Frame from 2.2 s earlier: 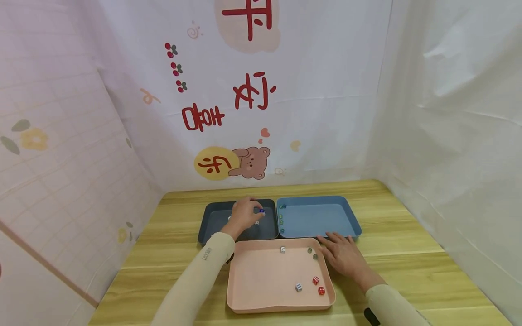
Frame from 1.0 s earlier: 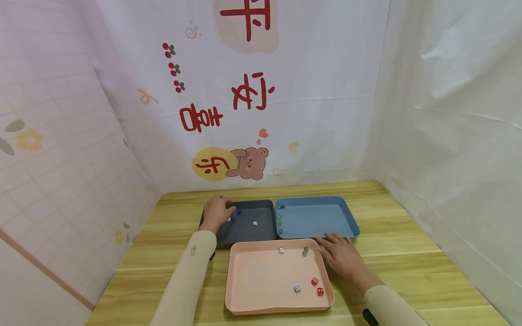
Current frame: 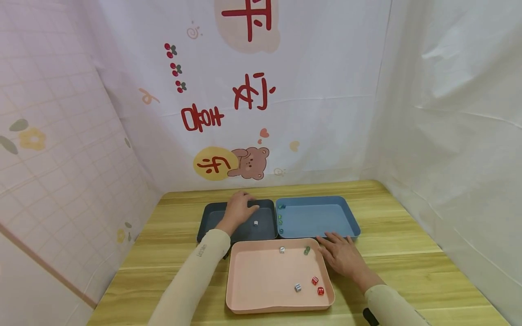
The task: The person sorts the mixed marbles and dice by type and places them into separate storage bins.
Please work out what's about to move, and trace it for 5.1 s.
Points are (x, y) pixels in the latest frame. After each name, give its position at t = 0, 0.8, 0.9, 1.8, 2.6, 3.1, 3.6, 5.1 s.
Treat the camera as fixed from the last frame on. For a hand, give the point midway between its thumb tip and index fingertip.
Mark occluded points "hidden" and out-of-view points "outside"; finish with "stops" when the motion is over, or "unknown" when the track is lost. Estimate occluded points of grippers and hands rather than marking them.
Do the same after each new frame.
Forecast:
green glass marble: (306, 253) (306, 253) (306, 253) (306, 253) (306, 252) (306, 252) (299, 233) hidden
left hand: (258, 205) (301, 227) (304, 231) (306, 252) (308, 256) (308, 254) (301, 234) (290, 213)

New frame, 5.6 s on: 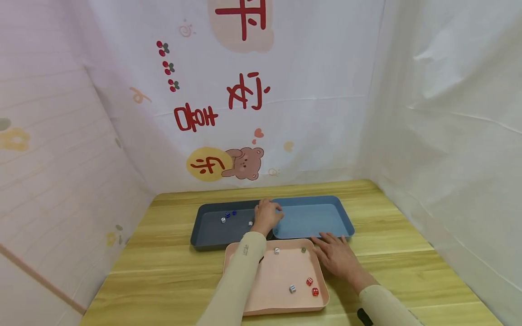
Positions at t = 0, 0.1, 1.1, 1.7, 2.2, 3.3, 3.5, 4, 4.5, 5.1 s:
left hand: (284, 214) (285, 214) (296, 224) (301, 237) (302, 244) (306, 253) (307, 255) (306, 255) (306, 250) (304, 244)

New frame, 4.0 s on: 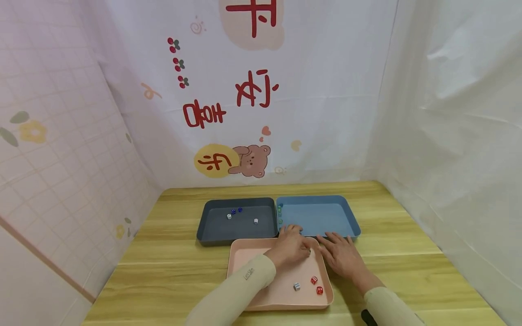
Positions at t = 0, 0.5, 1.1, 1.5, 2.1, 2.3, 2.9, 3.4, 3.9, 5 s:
green glass marble: (309, 250) (310, 248) (308, 242) (308, 239) (300, 226) (297, 222) (294, 218) hidden hidden hidden
left hand: (311, 253) (311, 249) (309, 243) (309, 241) (301, 226) (299, 222) (295, 218) (294, 218) (293, 217) (304, 253)

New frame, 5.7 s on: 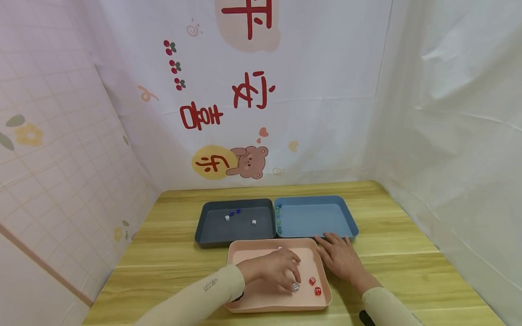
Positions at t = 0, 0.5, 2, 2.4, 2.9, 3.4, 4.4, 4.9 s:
white die: (295, 287) (295, 288) (255, 214) (243, 205) (240, 214) stops
left hand: (297, 289) (298, 291) (256, 218) (244, 207) (244, 203) (264, 207) (310, 252) (318, 268)

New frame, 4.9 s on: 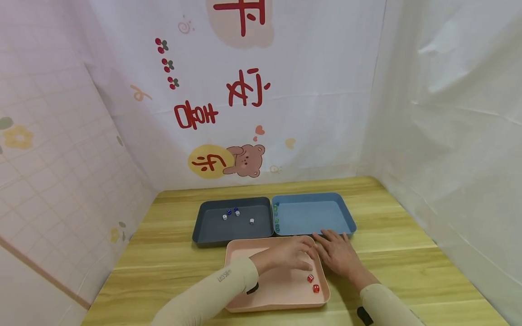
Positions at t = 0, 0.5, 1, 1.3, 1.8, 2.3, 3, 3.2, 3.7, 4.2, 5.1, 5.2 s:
red die: (310, 279) (310, 278) (310, 278) (309, 276) (298, 249) (276, 228) (268, 214) (266, 211) (253, 205) (240, 206) (233, 211) (232, 212)
left hand: (315, 266) (313, 281) (312, 282) (311, 281) (300, 253) (279, 231) (270, 217) (267, 215) (255, 208) (241, 209) (252, 209) (258, 211)

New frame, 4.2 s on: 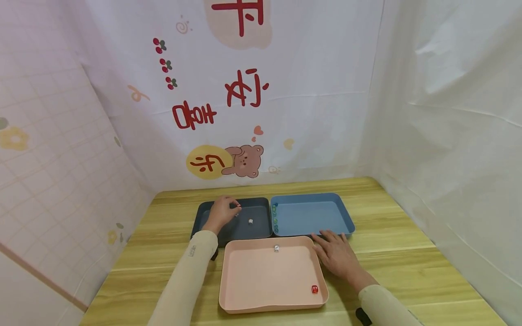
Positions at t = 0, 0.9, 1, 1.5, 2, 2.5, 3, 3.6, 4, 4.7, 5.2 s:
red die: (239, 206) (231, 212) (230, 213) (226, 216) stops
red die: (314, 289) (314, 289) (314, 289) (314, 289) (314, 289) (314, 289) (314, 290) (314, 291) (313, 288) (300, 258) (275, 229)
left hand: (240, 210) (251, 210) (257, 211) (294, 240) (305, 255) (316, 279) (314, 294) (315, 295) (313, 291) (301, 260) (277, 232)

